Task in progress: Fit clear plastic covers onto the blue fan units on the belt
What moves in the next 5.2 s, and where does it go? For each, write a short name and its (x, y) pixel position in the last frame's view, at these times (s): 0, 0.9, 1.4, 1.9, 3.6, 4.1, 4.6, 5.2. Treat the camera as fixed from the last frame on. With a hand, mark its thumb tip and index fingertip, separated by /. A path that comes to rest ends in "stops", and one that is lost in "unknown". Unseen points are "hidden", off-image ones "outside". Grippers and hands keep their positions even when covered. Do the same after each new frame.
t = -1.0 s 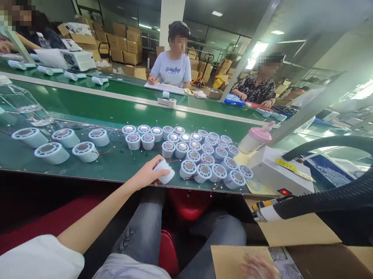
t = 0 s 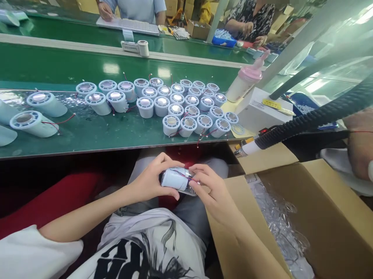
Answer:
light blue fan unit: (174, 179) (182, 179) (185, 179) (187, 180) hidden hidden (154, 62) (154, 62)
light blue fan unit: (171, 125) (171, 125) (171, 125) (171, 125) (171, 125) (171, 125) (168, 123) (168, 177)
clear plastic cover: (186, 183) (190, 180) (192, 180) (195, 182) hidden hidden (154, 65) (154, 65)
left hand: (180, 199)/(184, 167) (178, 197)/(190, 164) (177, 201)/(191, 164) (177, 202)/(192, 166) unknown
right hand: (193, 181)/(191, 189) (192, 197)/(193, 173) (196, 192)/(195, 172) (201, 176)/(196, 175) (250, 176)/(239, 173) unknown

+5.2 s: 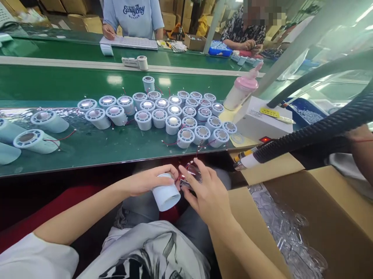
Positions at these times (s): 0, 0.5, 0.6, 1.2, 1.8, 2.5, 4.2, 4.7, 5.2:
light blue fan unit: (166, 194) (176, 190) (178, 194) (181, 194) (181, 198) (181, 198) (162, 81) stops
light blue fan unit: (185, 138) (185, 138) (185, 138) (185, 138) (185, 138) (185, 138) (185, 138) (185, 137) (166, 144)
clear plastic cover: (190, 177) (186, 194) (187, 197) (190, 196) (190, 200) (190, 200) (162, 84) stops
left hand: (177, 184)/(178, 181) (176, 212)/(185, 175) (176, 213)/(188, 180) (176, 216)/(189, 177) (173, 221)/(190, 181) (174, 217)/(189, 186) (165, 73)/(155, 74) (190, 146)/(180, 130) (172, 151)/(160, 138)
right hand: (187, 186)/(179, 170) (192, 189)/(194, 202) (195, 186)/(200, 202) (190, 213)/(192, 187) (196, 199)/(193, 187) (197, 178)/(187, 206) unknown

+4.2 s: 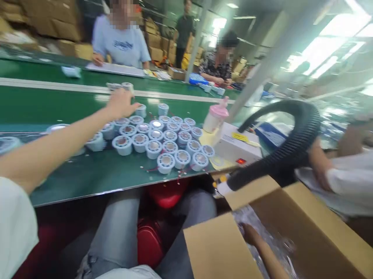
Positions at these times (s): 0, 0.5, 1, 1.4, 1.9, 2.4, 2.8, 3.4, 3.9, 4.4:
light blue fan unit: (166, 163) (166, 164) (146, 171) (144, 233) (157, 217) (161, 223) (161, 233) (191, 209) (207, 198) (203, 218)
clear plastic cover: hidden hidden (254, 235) (172, 215) (166, 225) (170, 229) (170, 235) (196, 217) (215, 208) (222, 230)
left hand: (145, 105)/(137, 104) (170, 175)/(161, 157) (151, 181)/(139, 166) (149, 212)/(153, 219) (160, 244)/(166, 206) (156, 244)/(167, 203) (151, 264)/(169, 210) (190, 219)/(195, 193) (210, 205)/(210, 187) (199, 233)/(215, 220)

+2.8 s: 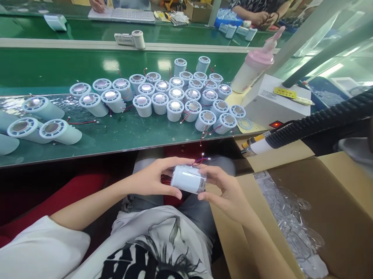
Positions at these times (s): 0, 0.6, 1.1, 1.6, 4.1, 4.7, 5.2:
light blue fan unit: (186, 179) (212, 165) (226, 157) (221, 171) hidden hidden hidden
light blue fan unit: (142, 105) (142, 105) (142, 105) (142, 105) (142, 105) (140, 124) (182, 189)
clear plastic cover: (196, 181) (220, 171) (239, 165) (249, 181) hidden hidden hidden
clear plastic cover: hidden hidden hidden hidden (245, 157) (229, 156) (212, 177)
left hand: (182, 198)/(195, 162) (215, 171)/(218, 151) (236, 161)/(235, 147) (224, 182)/(243, 172) (136, 134)/(138, 140) (144, 125)/(134, 120) (197, 174)/(196, 186)
right hand: (197, 194)/(198, 173) (226, 179)/(226, 168) (245, 169)/(240, 161) (261, 179)/(246, 170) (255, 159)/(245, 154) (239, 157)/(233, 160) (216, 191)/(202, 172)

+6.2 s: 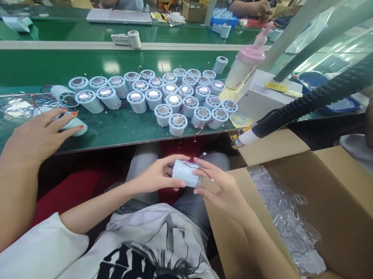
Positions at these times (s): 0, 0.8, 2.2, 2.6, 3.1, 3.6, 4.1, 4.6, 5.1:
light blue fan unit: (186, 174) (188, 181) (229, 151) (228, 149) (226, 147) (226, 150) (228, 148) (225, 152) (221, 176)
clear plastic cover: (196, 177) (196, 182) (237, 158) (236, 157) (233, 154) (234, 158) (233, 155) (233, 160) (233, 183)
left hand: (187, 186)/(190, 160) (179, 200)/(194, 164) (224, 154)/(233, 139) (220, 152)/(231, 137) (223, 150)/(234, 137) (216, 156)/(231, 139) (228, 150)/(237, 140) (214, 157)/(230, 140) (195, 190)/(219, 160)
right hand: (195, 189)/(193, 174) (200, 188)/(199, 172) (239, 156)/(229, 155) (239, 154)/(226, 154) (233, 154)/(223, 151) (235, 155)/(223, 153) (232, 154)/(222, 150) (233, 157)/(223, 151) (237, 172)/(221, 177)

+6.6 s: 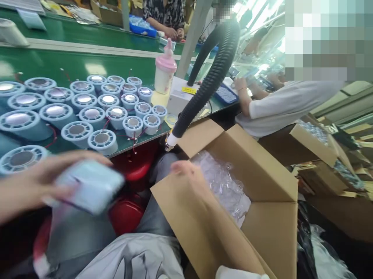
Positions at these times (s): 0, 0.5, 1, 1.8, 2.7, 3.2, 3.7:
light blue fan unit: hidden (5, 66) (20, 72) stops
light blue fan unit: (103, 143) (103, 143) (102, 145) (114, 208) (121, 208) (119, 217) (119, 216)
clear plastic cover: hidden (11, 71) (20, 77) stops
clear plastic cover: hidden hidden (211, 156) (142, 203) (135, 206) (133, 211) (133, 212)
right hand: (180, 162)/(171, 165) (187, 158)/(193, 163) (217, 152)/(215, 157) (131, 213)/(136, 211) (138, 219)/(130, 199) (136, 231)/(134, 199) (135, 217)/(137, 195)

